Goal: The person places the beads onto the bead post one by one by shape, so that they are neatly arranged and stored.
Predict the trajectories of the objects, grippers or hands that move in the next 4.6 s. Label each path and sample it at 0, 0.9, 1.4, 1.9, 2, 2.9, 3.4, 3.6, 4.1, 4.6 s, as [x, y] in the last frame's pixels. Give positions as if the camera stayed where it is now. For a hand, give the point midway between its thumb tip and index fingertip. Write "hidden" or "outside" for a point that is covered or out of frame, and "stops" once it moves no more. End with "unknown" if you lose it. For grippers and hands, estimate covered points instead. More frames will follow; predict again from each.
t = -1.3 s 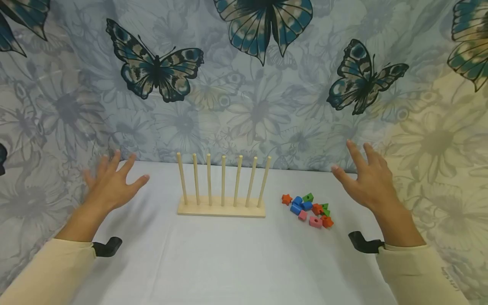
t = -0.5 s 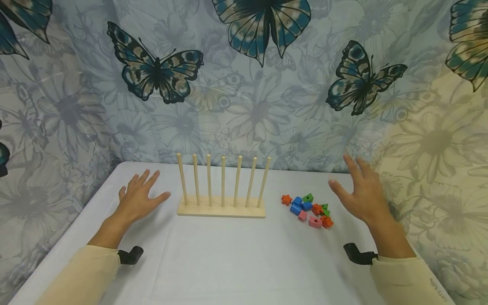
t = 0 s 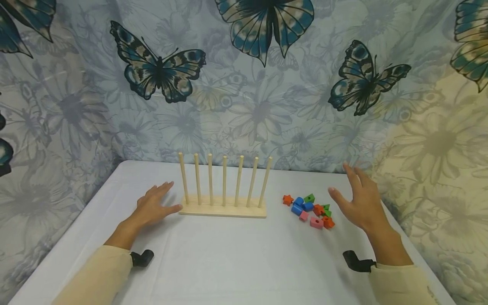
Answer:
orange star-shaped bead: [329, 223] [329, 223] [329, 223] [329, 223] [329, 223] [329, 223] [332, 221] [334, 219] [334, 215] [337, 198]
left hand: [182, 194] [192, 203] stops
right hand: [345, 176] [343, 184] [342, 192] [342, 201] [341, 202] [338, 222] [339, 223] [341, 221] [343, 218] [343, 200]

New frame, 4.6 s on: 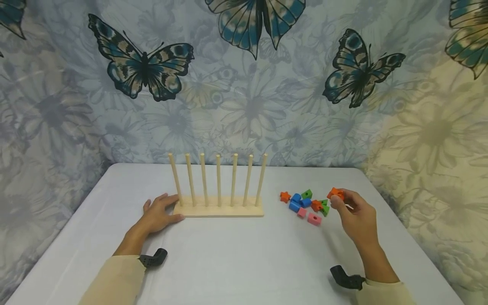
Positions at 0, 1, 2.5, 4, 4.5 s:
orange star-shaped bead: [335, 195] [278, 148] [170, 134] [171, 154] [172, 164]
right hand: [341, 195] [282, 152] [172, 134] [174, 153] [177, 162]

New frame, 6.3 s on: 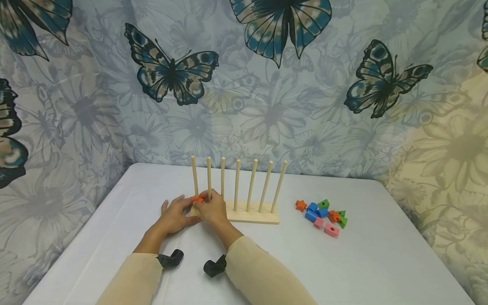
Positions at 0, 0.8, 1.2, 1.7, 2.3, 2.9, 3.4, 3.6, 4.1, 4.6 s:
right hand: [203, 201] [212, 197] [224, 194] [260, 194] [311, 184] [316, 179] [309, 193] [308, 197] [308, 206] [309, 203]

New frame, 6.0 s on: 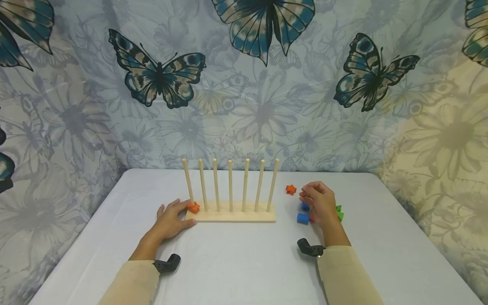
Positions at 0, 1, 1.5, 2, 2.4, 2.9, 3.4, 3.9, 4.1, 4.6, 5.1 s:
orange star-shaped bead: [291, 190] [291, 190] [291, 190] [290, 189] [291, 186] [292, 180] [293, 175] [292, 178] [291, 177] [291, 174] [293, 151]
right hand: [312, 185] [299, 174] [296, 188] [295, 191] [297, 189] [298, 184] [301, 171] [300, 174] [298, 177] [296, 172] [297, 153]

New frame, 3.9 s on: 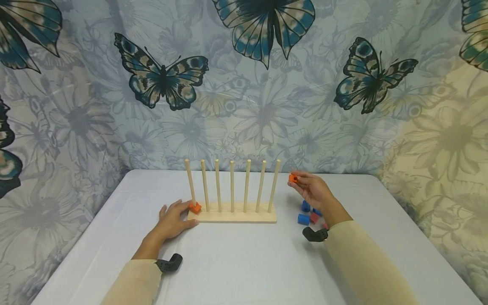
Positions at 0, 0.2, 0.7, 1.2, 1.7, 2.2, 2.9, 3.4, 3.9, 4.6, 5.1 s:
orange star-shaped bead: [293, 179] [292, 178] [291, 175] [294, 152] [270, 135] [221, 136] [191, 145] [186, 154] [187, 163] [190, 179] [193, 193]
right hand: [300, 175] [299, 178] [297, 173] [298, 154] [273, 136] [223, 138] [192, 146] [188, 155] [192, 162] [194, 180] [197, 193]

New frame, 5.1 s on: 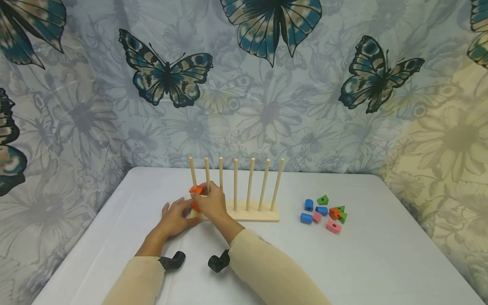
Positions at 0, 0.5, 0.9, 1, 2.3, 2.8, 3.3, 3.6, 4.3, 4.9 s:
right hand: [201, 192] [203, 195] [212, 193] [213, 192] [302, 194] [344, 186] [351, 194] [347, 199] [342, 208] [345, 205]

